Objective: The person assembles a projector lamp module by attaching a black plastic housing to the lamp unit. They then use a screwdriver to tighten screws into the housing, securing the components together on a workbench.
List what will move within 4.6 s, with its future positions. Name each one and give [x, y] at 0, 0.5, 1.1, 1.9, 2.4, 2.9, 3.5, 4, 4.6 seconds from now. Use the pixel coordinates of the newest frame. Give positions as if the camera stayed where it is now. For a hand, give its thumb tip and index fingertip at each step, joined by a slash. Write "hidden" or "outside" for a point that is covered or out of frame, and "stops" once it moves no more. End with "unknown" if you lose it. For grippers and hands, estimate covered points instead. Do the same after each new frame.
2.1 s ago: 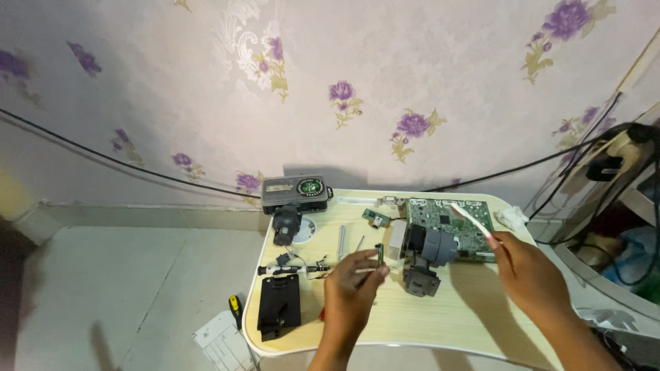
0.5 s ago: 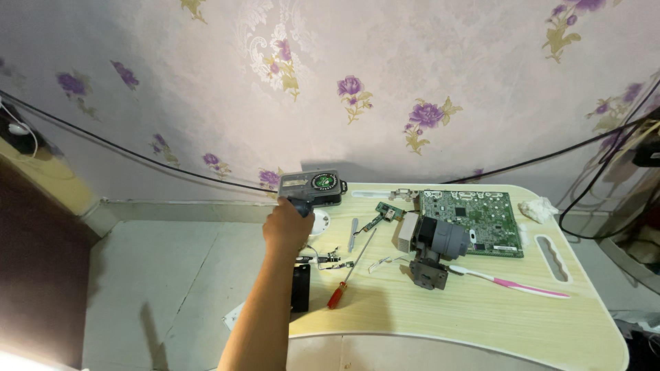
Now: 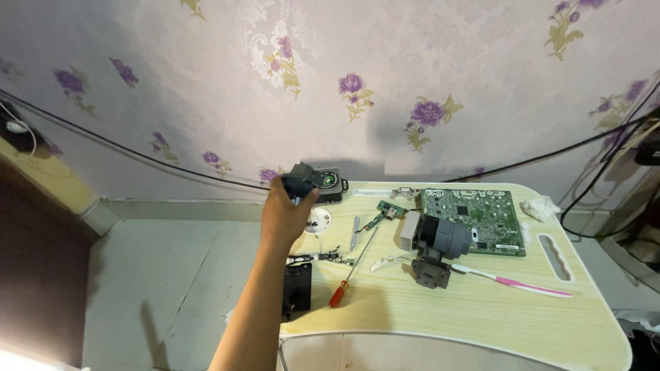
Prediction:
pink and white toothbrush: [510, 282] [510, 282] [510, 282] [510, 282] [519, 260] [403, 267] [430, 253] [449, 257] [455, 249]
grey projector lamp unit: [300, 182] [288, 171] [341, 217] [321, 241] [314, 265] [352, 260] [360, 252] [370, 253] [385, 250]
left hand: [317, 191]/[288, 184] [305, 177]/[279, 167] [346, 226]/[343, 213] [312, 252]/[352, 220] [318, 268]/[362, 236] [337, 246]/[382, 261] [371, 250]/[375, 232] [387, 259]/[386, 239] [403, 265]/[386, 237]

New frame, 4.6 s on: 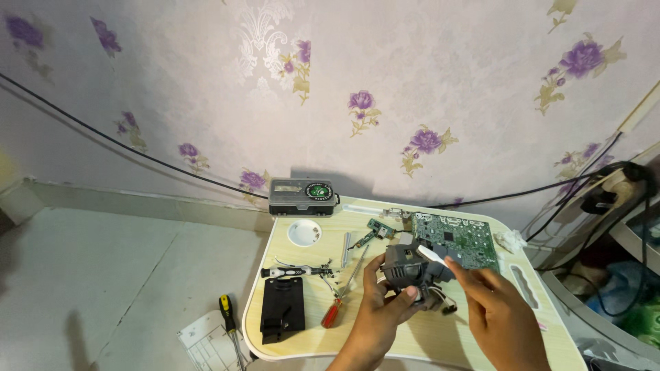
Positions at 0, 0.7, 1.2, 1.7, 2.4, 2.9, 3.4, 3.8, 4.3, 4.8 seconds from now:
pink and white toothbrush: [461, 275] [469, 278] [474, 291] [483, 282] [485, 287] [473, 290] [473, 292] [484, 286] [472, 286] [458, 290]
grey projector lamp unit: [407, 272] [415, 272] [417, 273] [422, 276] [424, 279] [410, 273] [419, 270] stops
left hand: [412, 287]/[390, 258] [428, 295]/[395, 256] [408, 294]/[395, 252] [405, 293]/[400, 260] [383, 285]/[410, 261] [393, 276]/[411, 259] [398, 280]/[414, 264] stops
right hand: [473, 291]/[449, 256] [472, 293]/[463, 262] [477, 304]/[470, 275] [483, 292]/[477, 261] [490, 296]/[463, 268] [490, 305]/[461, 274] [478, 309]/[459, 270] [487, 304]/[483, 268] [483, 305]/[465, 269] [461, 308]/[452, 270]

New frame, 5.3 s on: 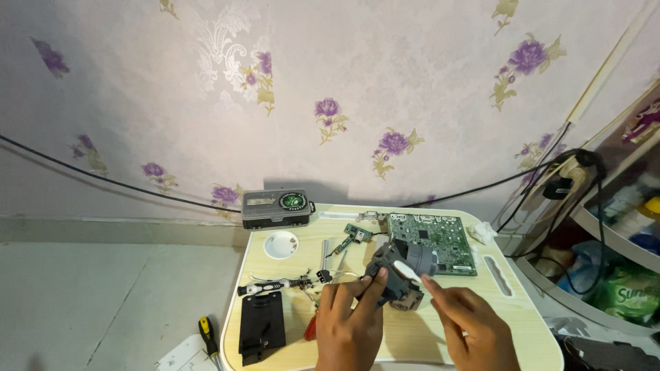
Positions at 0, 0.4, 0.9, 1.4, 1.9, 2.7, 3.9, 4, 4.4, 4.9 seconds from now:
pink and white toothbrush: [434, 289] [443, 287] [443, 295] [438, 294] [450, 286] [450, 291] [442, 294] [444, 300] [442, 288] [489, 289]
grey projector lamp unit: [389, 274] [390, 277] [386, 276] [385, 279] [385, 275] [384, 275] [388, 286] [387, 287] [386, 286] [335, 262]
left hand: [369, 290]/[383, 271] [396, 303]/[367, 260] [393, 297]/[367, 262] [383, 289]/[387, 284] [378, 288]/[385, 286] [377, 284]/[373, 285] [369, 283]/[400, 290] [368, 283]/[400, 292] [366, 281]/[399, 290] [331, 272]/[326, 264]
right hand: [439, 307]/[426, 275] [444, 304]/[436, 270] [442, 311]/[438, 275] [442, 310]/[431, 279] [445, 303]/[434, 273] [445, 308]/[439, 276] [444, 303]/[432, 276] [446, 308]/[431, 284] [447, 296]/[433, 273] [480, 295]/[465, 281]

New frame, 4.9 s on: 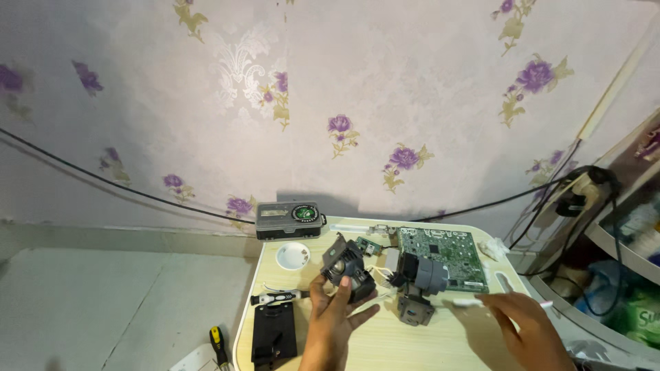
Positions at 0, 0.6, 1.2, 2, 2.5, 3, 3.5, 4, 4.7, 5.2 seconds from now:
pink and white toothbrush: [500, 303] [478, 324] stops
grey projector lamp unit: [346, 270] [253, 246] [255, 251] [337, 268] [397, 279] [384, 264] [372, 281] [365, 282] [371, 283] [370, 285]
black plastic housing: [273, 332] [273, 332] [272, 331] [437, 264] [471, 279] [476, 273] [480, 285] [430, 290] [416, 291] [414, 299]
left hand: [343, 280]/[338, 272] [257, 266]/[232, 242] [258, 273]/[228, 241] [339, 285]/[320, 254] [402, 300]/[377, 268] [392, 283]/[377, 262] [387, 295]/[371, 275] [373, 299]/[369, 273] [382, 301]/[369, 278] [384, 304]/[366, 275]
right hand: [491, 309]/[475, 294] [479, 322]/[476, 305] [289, 366]/[263, 339] [457, 269]/[470, 243] [477, 291]/[495, 266] [473, 293]/[497, 263] [476, 307]/[506, 278] [440, 318]/[457, 277] [426, 316]/[437, 275] [435, 305]/[433, 277]

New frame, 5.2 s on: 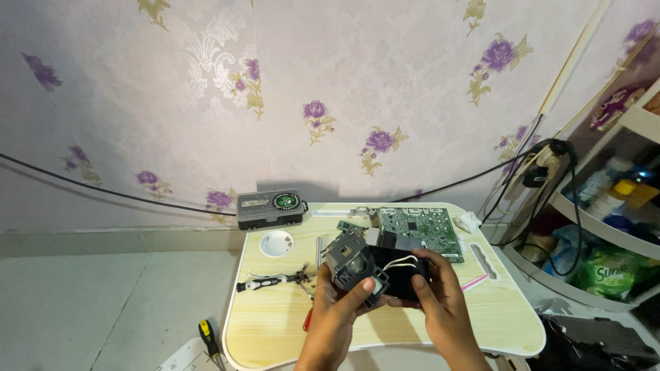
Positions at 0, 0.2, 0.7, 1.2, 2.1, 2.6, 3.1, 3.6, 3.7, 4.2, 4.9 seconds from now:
grey projector lamp unit: [355, 265] [362, 276] [368, 280] [371, 286] [357, 286] [357, 284] [362, 287] [366, 292] [365, 292] [360, 283] [380, 297]
black plastic housing: [397, 274] [403, 281] [407, 270] [403, 266] [396, 270] [397, 269] [394, 270] [393, 270] [393, 269] [390, 263] [393, 254]
left hand: [369, 280]/[350, 256] [360, 285]/[357, 263] [361, 274]/[346, 253] [374, 288]/[367, 274] [361, 287]/[348, 267] [362, 290]/[351, 265] [364, 294]/[357, 268] [375, 304]/[369, 269] [377, 306]/[369, 272] [385, 298]/[369, 259] [406, 305]/[378, 258]
right hand: [417, 277]/[414, 252] [424, 275]/[413, 256] [415, 249]/[400, 239] [408, 248]/[394, 239] [404, 266]/[395, 247] [411, 271]/[401, 250] [416, 268]/[404, 250] [413, 269]/[393, 248] [412, 270]/[390, 251] [419, 268]/[412, 244] [418, 263]/[422, 263]

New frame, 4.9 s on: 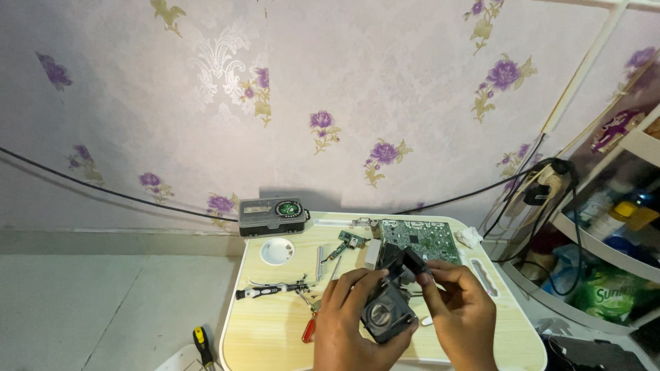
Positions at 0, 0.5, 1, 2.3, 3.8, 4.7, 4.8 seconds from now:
grey projector lamp unit: [387, 312] [393, 323] [401, 330] [391, 320] [410, 338] [414, 342] [414, 341]
black plastic housing: [400, 268] [395, 271] [404, 275] [384, 267] [399, 278] stops
left hand: [414, 322]/[386, 272] [415, 335]/[395, 283] [419, 345]/[399, 291] [412, 325]/[377, 281] [410, 343]/[399, 306] [403, 341]/[402, 316] [404, 340]/[402, 314]
right hand: [423, 278]/[427, 278] [425, 277]/[430, 278] [436, 286]/[437, 288] [446, 273]/[449, 265] [437, 281]/[442, 274] stops

